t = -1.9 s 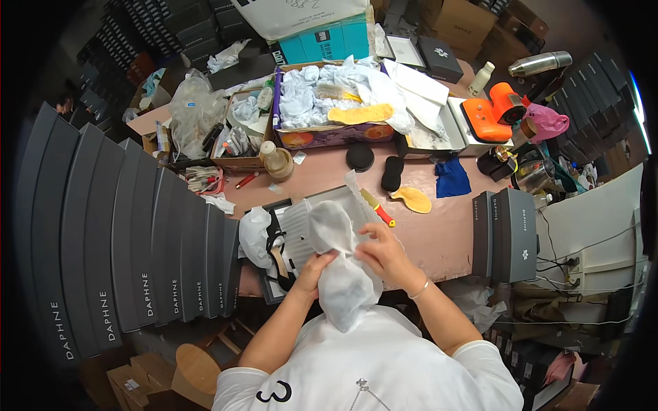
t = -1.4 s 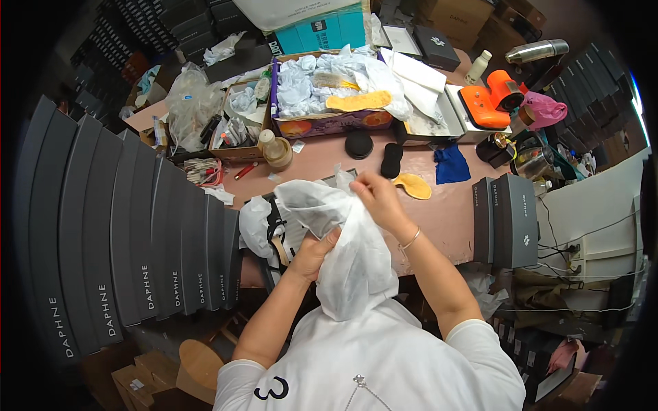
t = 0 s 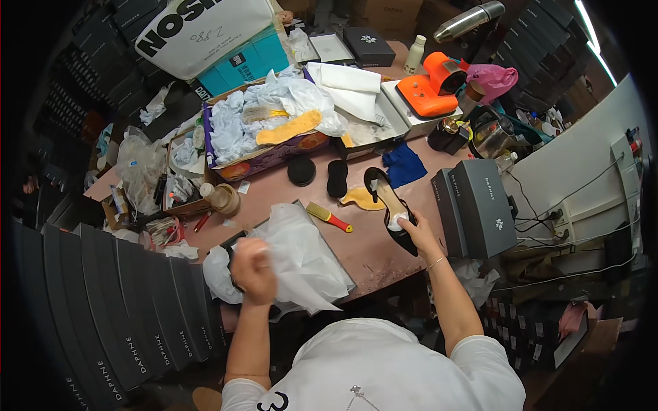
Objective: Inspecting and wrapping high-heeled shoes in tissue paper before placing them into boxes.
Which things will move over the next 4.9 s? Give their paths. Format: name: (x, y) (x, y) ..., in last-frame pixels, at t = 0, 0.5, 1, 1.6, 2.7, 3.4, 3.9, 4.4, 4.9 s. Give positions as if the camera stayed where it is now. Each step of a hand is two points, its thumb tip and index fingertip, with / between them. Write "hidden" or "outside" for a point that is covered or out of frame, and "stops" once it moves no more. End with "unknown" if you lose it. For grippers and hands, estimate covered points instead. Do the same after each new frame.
black high-heeled shoe: (392, 211) (305, 297) (291, 298) (292, 294) (292, 304) (278, 308) (261, 297) (278, 289) (271, 299)
white tissue shoe bag: (296, 259) (258, 296) stops
white toe insert: hidden hidden hidden (295, 296) hidden hidden hidden (276, 291) (262, 287)
left hand: (275, 249)/(274, 249) (284, 266)/(316, 268) (261, 291)/(292, 282) (268, 294)/(294, 285) (266, 298)/(296, 294) (252, 310)/(273, 295) (242, 304)/(267, 294) (257, 292)/(281, 280) (258, 295)/(274, 291)
right hand: (397, 221)/(400, 211) (316, 267)/(301, 248) (285, 292)/(281, 272) (289, 314)/(293, 290) (294, 294)/(291, 290) (252, 300)/(266, 296) (287, 289)/(279, 284) (295, 287)/(283, 282) (286, 232)/(281, 232)

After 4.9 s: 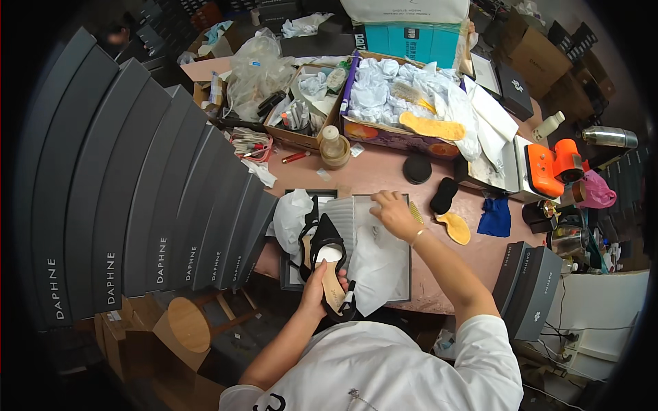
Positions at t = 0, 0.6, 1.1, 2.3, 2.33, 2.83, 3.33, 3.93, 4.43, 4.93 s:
black high-heeled shoe: (330, 269) (339, 276) (336, 270) (376, 254) (375, 254) (378, 252) (405, 245) (384, 270) (388, 262) (367, 257)
black high-heeled shoe: (307, 241) (307, 241) (307, 241) (307, 241) (307, 241) (331, 250) (333, 232) (361, 278) (357, 260) (343, 239)
left hand: (322, 259)/(336, 263) (325, 269)/(340, 271) (322, 259)/(336, 262) (297, 259)/(293, 253) (298, 260)/(294, 254) (304, 262)/(311, 249) (326, 242)/(327, 227) (346, 274)/(356, 265) (347, 272)/(356, 266) (361, 245)/(373, 245)
right hand: (379, 216)/(374, 213) (373, 237)/(377, 218) (371, 234)/(376, 225) (384, 241)/(386, 225) (383, 242)/(383, 226) (389, 269)/(379, 262) (401, 256)/(394, 241) (385, 272)/(379, 281) (389, 274)/(381, 281) (364, 258)/(369, 271)

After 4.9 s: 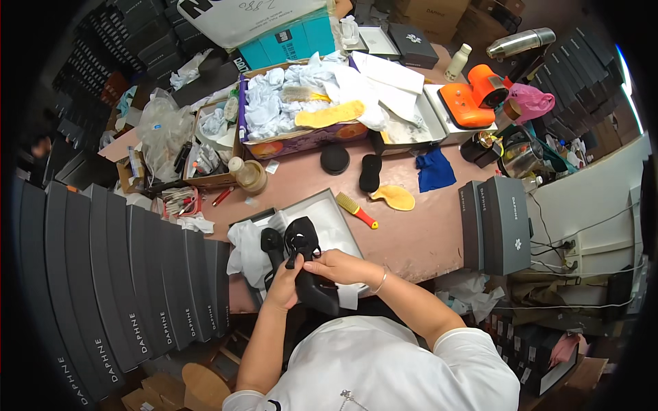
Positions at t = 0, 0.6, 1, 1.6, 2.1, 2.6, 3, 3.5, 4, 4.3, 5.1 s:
black high-heeled shoe: (309, 265) (316, 256) (308, 268) (306, 304) (296, 269) (319, 274) (325, 269) (322, 253) (299, 248) (284, 263) (306, 300)
black oval sponge: (370, 173) (353, 197) (354, 267) (306, 275) (349, 271) (324, 275) (316, 245) (355, 224) (324, 271) (372, 212) (380, 216)
left hand: (298, 256)/(311, 251) (327, 262)/(323, 252) (319, 277)/(317, 267) (315, 297)/(313, 282) (308, 281)/(308, 276) (333, 285)/(330, 275) (338, 273)/(337, 267) (336, 260)/(334, 253) (275, 246)/(303, 241) (230, 258)/(256, 245) (276, 302)/(279, 290)
right hand: (305, 267)/(320, 276) (366, 204)/(354, 180) (369, 274)/(353, 260) (332, 292)/(309, 279) (368, 280)/(350, 259) (347, 280)/(329, 273) (340, 256)/(324, 250) (365, 225)/(351, 206) (344, 281)/(322, 271) (379, 222)/(373, 208) (309, 279)/(307, 253)

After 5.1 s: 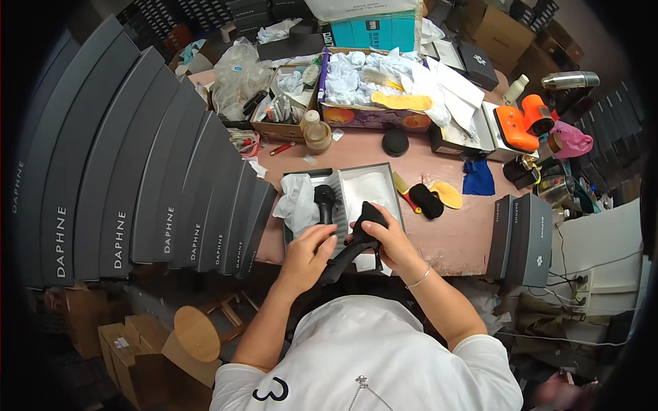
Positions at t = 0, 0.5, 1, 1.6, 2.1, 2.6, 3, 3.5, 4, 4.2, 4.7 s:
black high-heeled shoe: (356, 245) (349, 271) (388, 248) (374, 227) (357, 225) (356, 233) (388, 253) (402, 258) (393, 257) (382, 242) (381, 232)
left hand: (331, 234)/(332, 229) (339, 276)/(341, 271) (312, 246)/(301, 227) (363, 228)/(367, 212) (353, 234)/(363, 230) (353, 244)/(361, 242) (375, 266)/(384, 266) (399, 267)/(402, 267) (392, 264)/(392, 265) (381, 246)/(384, 248) (368, 236)/(387, 235)
right hand: (364, 224)/(364, 205) (361, 248)/(360, 231) (407, 243)/(410, 210) (372, 287)/(379, 248) (364, 284)/(367, 261) (367, 288)/(370, 268) (416, 241)/(416, 191) (416, 227)/(413, 209) (405, 225)/(403, 208) (394, 205)/(388, 191) (378, 202)/(366, 195)

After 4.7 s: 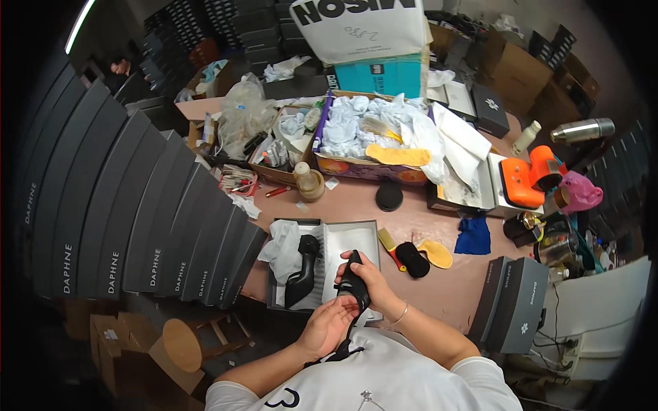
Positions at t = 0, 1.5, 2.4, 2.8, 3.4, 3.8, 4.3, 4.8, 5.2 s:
black high-heeled shoe: (351, 296) (307, 258) (315, 269) (309, 265) (308, 261) (305, 260) (304, 262) (311, 263) (332, 275)
small white wiping cloth: hidden (294, 134) (341, 283) (329, 271) (310, 176) (312, 174) (319, 172) (339, 268) (337, 297)
left hand: (335, 300)/(355, 299) (294, 282)/(309, 277) (298, 282)/(318, 280) (295, 280)/(314, 279) (292, 277)/(314, 276) (285, 281)/(314, 277) (268, 287)/(314, 279) (266, 289)/(318, 279) (281, 298)/(339, 289)
right hand: (352, 266)/(343, 257) (297, 148)/(299, 147) (337, 269)/(338, 266) (325, 262)/(323, 258) (309, 173)/(308, 167) (310, 184)/(310, 169) (318, 180)/(320, 166) (339, 271)/(339, 265) (345, 306)/(341, 294)

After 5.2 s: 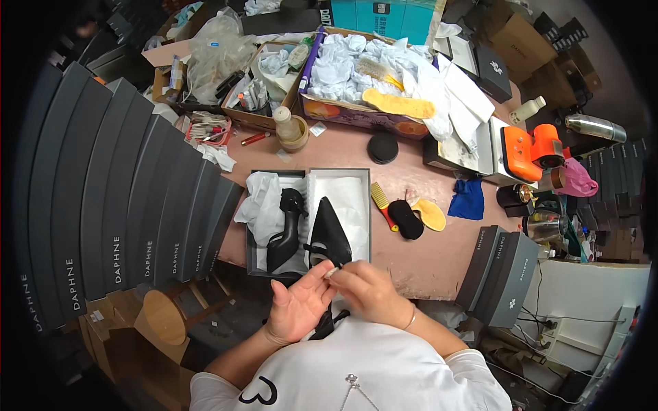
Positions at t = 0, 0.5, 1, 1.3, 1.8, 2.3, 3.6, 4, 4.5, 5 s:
black high-heeled shoe: (328, 252) (326, 260) (322, 259) (320, 259) (323, 251) (333, 259) (341, 226) stops
black high-heeled shoe: (286, 231) (286, 231) (286, 231) (286, 231) (286, 231) (286, 231) (292, 216) (309, 234) (314, 261) (296, 245)
small white wiping cloth: (332, 273) (337, 271) (334, 269) (331, 267) (331, 260) (361, 246) (349, 241) (352, 246) (353, 266) (370, 176)
left hand: (267, 283)/(333, 263) (265, 290)/(336, 266) (263, 284)/(330, 263) (264, 286)/(330, 265) (265, 280)/(334, 258) (301, 273)/(327, 263) (299, 247)/(285, 241) (312, 266)/(297, 259) (309, 254)/(319, 243) (289, 225)/(304, 216)
right hand: (341, 283)/(337, 271) (342, 282)/(338, 268) (337, 285)/(331, 272) (337, 282)/(331, 269) (338, 275)/(333, 262) (368, 235)/(364, 239) (354, 239)/(353, 241) (361, 247)/(357, 247) (352, 254)/(350, 259) (366, 180)/(367, 169)

